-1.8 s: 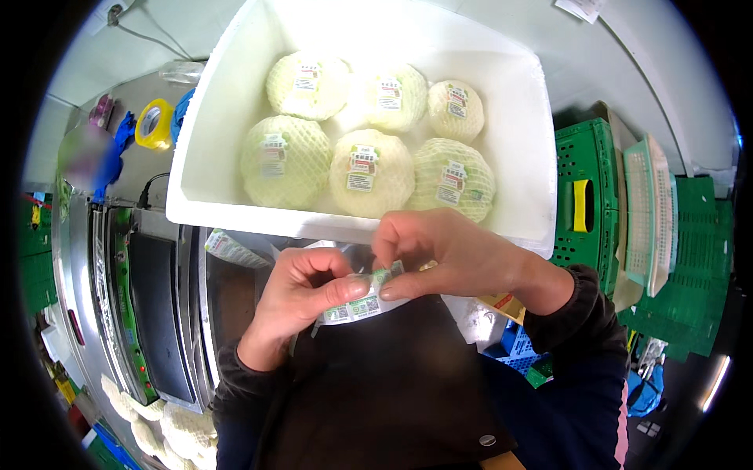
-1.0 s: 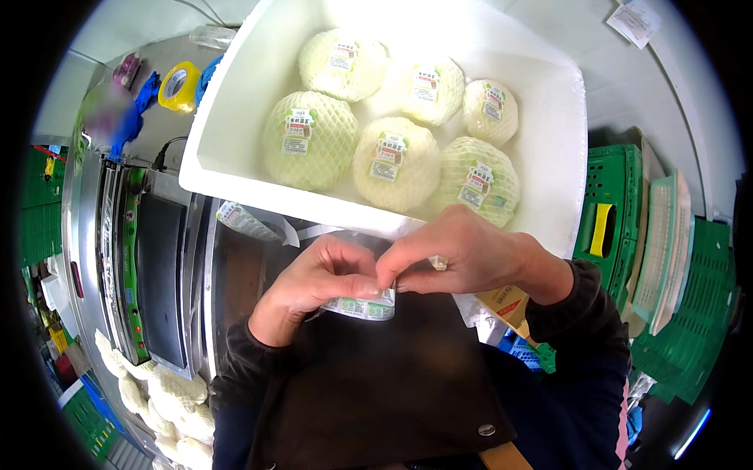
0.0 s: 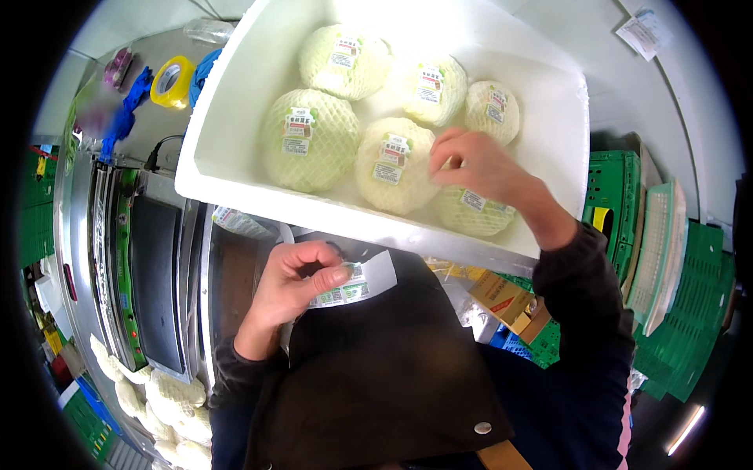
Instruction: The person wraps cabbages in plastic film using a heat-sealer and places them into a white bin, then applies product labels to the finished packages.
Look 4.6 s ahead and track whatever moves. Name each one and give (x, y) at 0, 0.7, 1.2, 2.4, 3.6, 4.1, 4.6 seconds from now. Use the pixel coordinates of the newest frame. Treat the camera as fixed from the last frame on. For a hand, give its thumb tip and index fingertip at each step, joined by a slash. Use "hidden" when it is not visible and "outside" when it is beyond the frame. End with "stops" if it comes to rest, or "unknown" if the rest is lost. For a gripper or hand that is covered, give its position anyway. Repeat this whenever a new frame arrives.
strip of sticker labels: (351, 283) (339, 248) (351, 268) (338, 267) (328, 245) (302, 246) (288, 254)
small green sticker: (453, 162) (431, 168) (418, 171) stops
small green sticker: hidden hidden hidden hidden hidden (392, 58) (370, 59)
small green sticker: hidden hidden hidden hidden hidden (395, 71) (349, 127)
left hand: (348, 276)/(338, 279) (319, 254)/(325, 256) (354, 265)/(353, 247) (343, 257)/(325, 266) (329, 251)/(328, 241) (303, 241)/(287, 257) (280, 250)/(269, 264)
right hand: (438, 178)/(439, 175) (411, 212)/(417, 182) (380, 277)/(376, 243) (460, 85)/(473, 81) (354, 251)/(332, 223) (389, 59)/(393, 68) (347, 113)/(357, 113)

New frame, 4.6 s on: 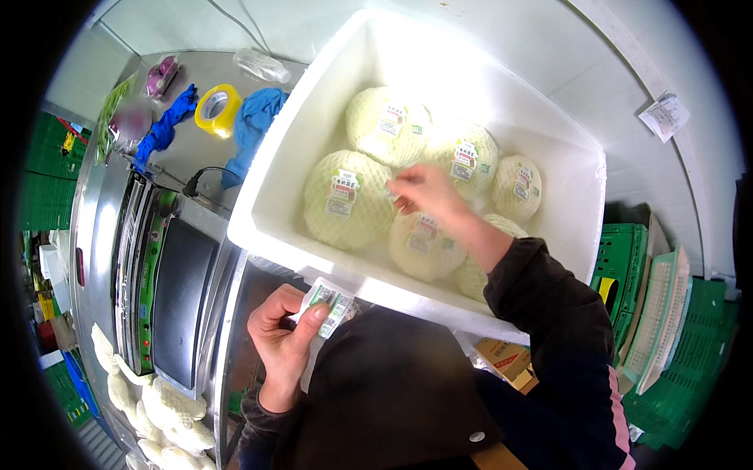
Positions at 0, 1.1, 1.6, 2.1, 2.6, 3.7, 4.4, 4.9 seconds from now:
strip of sticker labels: (327, 308) (147, 178) (214, 105) (183, 131) stops
large greenish netted cabbage: hidden (125, 362) (125, 362) (125, 362) (141, 340) (91, 253) (92, 255) (85, 251)
left hand: (327, 308)/(313, 317) (179, 383)/(164, 365) (192, 408)/(182, 415) (139, 397)/(138, 404) (134, 351)/(141, 358) (88, 267)/(84, 252) (120, 363)/(119, 358) (106, 291)/(78, 264)
right hand: (390, 180)/(398, 179) (157, 122)/(172, 122) (227, 81)/(224, 70) (93, 195)/(88, 186) (129, 337)/(128, 314) (92, 250)/(95, 212) (122, 211)/(120, 214) (101, 245)/(81, 215)

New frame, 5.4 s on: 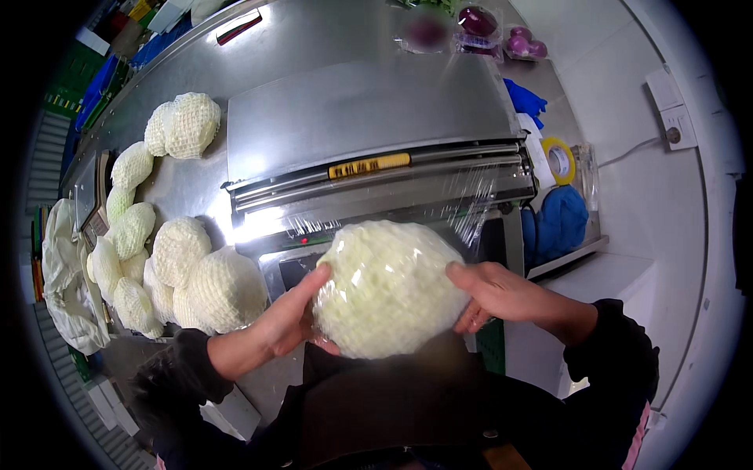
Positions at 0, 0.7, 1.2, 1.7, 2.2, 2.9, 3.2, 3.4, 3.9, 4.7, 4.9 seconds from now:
large greenish netted cabbage: (388, 288) (374, 323) (373, 341) (405, 398) (514, 356) (594, 317) (608, 324) hidden hidden hidden hidden
round pale netted cabbage: (181, 249) (181, 249) (181, 249) (181, 249) (181, 249) (181, 249) (181, 249) (181, 249) (184, 251) (164, 192) (308, 96)
left hand: (325, 277)/(346, 288) (250, 320)/(265, 332) (353, 327)/(356, 324) (359, 369)/(380, 360) (462, 325)/(471, 325) (440, 297)/(448, 295) (443, 303)/(450, 302) (440, 304)/(447, 301) (153, 253)/(154, 263) (153, 249)/(133, 221) (269, 152)/(253, 99)
right hand: (448, 276)/(445, 295) (508, 291)/(497, 311) (386, 343)/(388, 340) (441, 352)/(434, 339) (583, 356)/(569, 323) (605, 338)/(596, 326) (612, 335)/(616, 327) (616, 307)/(626, 306) (482, 137)/(473, 113) (168, 145)/(206, 125) (341, 68)/(370, 54)

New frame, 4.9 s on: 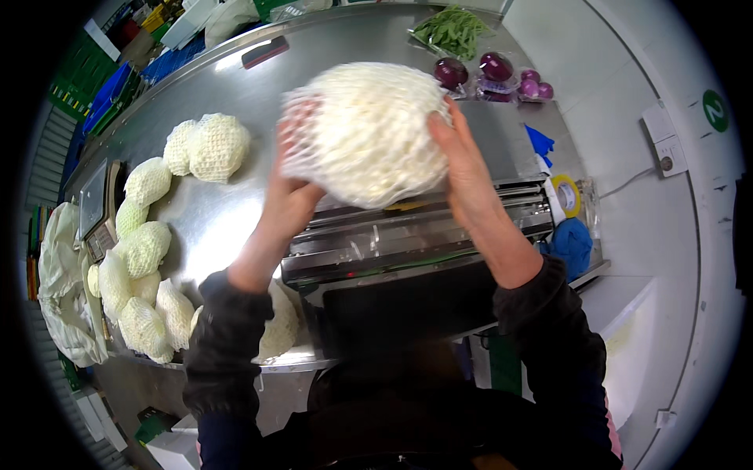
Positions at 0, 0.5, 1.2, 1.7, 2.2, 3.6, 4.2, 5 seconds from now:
round pale netted cabbage: (368, 135) (415, 149) (418, 148) (440, 318) (423, 323) (454, 418) (619, 381) hidden
left hand: (323, 185)/(310, 131) (310, 230)/(334, 202) (396, 205)/(391, 109) (413, 314)/(399, 303) (354, 349)/(356, 357) (474, 398)/(484, 393) (505, 356)/(499, 356) (350, 312)/(352, 302)
right hand: (426, 118)/(428, 102) (533, 209)/(523, 182) (458, 190)/(450, 109) (492, 300)/(472, 302) (515, 309)/(506, 324) (538, 388)/(528, 340) (626, 403)/(620, 392) (643, 362)/(646, 363)

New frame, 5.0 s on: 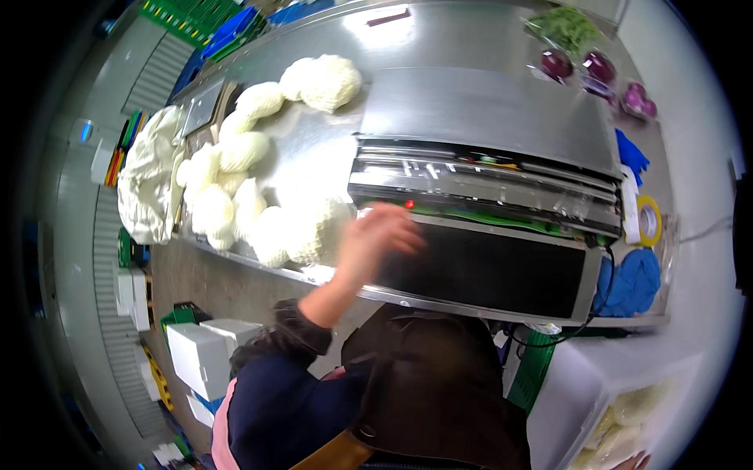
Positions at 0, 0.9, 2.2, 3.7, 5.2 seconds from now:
small pale netted cabbage: (272, 236) (266, 231) (501, 105) (461, 274) (448, 393)
left hand: (396, 227)/(402, 220) (245, 250)/(257, 248) (393, 170)/(402, 164) (384, 245)/(393, 268) (501, 379)/(512, 392)
right hand: (648, 450)/(649, 453) (271, 231)/(268, 209) (602, 209)/(592, 194) (552, 275)/(538, 286) (513, 397)/(541, 350)

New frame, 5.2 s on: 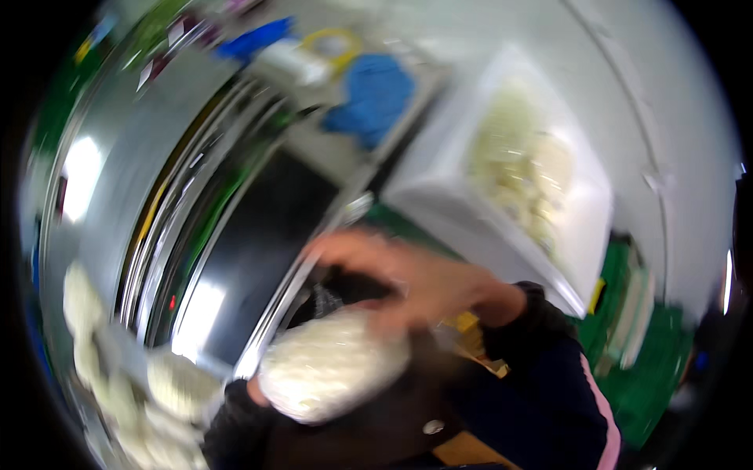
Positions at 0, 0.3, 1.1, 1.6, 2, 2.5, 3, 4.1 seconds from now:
round pale netted cabbage: (551, 162) (551, 162) (551, 162) (551, 162) (542, 161) (531, 141) hidden hidden
small pale netted cabbage: (333, 364) (499, 198) (566, 199) (564, 197) (562, 203) (558, 194) hidden hidden
white netted cabbage: (82, 300) (82, 300) (82, 300) (82, 300) (82, 300) (82, 300) (82, 300) (78, 269)
left hand: (329, 316)/(368, 297) (358, 260)/(376, 248) (403, 268)/(408, 261) (549, 180)/(574, 153) (518, 168)/(549, 175) (526, 188)/(548, 174) (154, 285)/(137, 263) (61, 303)/(66, 282)
right hand: (355, 312)/(321, 258) (554, 207)/(535, 194) (583, 210)/(568, 211) (582, 207)/(565, 206) (579, 214)/(560, 209) (571, 214)/(553, 212) unknown

